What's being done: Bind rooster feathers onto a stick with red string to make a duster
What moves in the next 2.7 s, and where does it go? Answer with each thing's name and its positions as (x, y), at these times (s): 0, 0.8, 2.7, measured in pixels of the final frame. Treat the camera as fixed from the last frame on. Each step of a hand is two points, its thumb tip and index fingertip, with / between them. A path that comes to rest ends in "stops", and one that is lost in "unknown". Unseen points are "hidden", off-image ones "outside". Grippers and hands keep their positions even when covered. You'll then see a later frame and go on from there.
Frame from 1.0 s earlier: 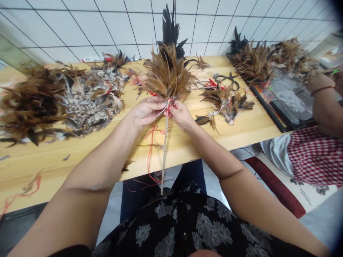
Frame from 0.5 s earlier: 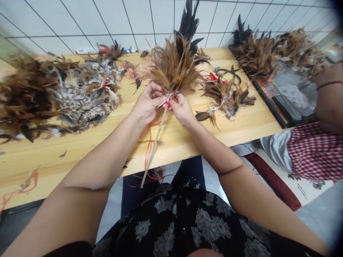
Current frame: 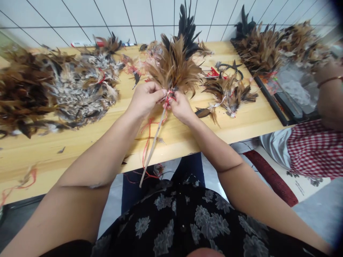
feather duster on a wooden stick: (174, 68) (170, 69) (166, 63)
red binding string: (149, 134) (146, 135) (142, 134)
right hand: (163, 96)/(164, 101) (158, 94)/(165, 99) (191, 92)/(186, 93)

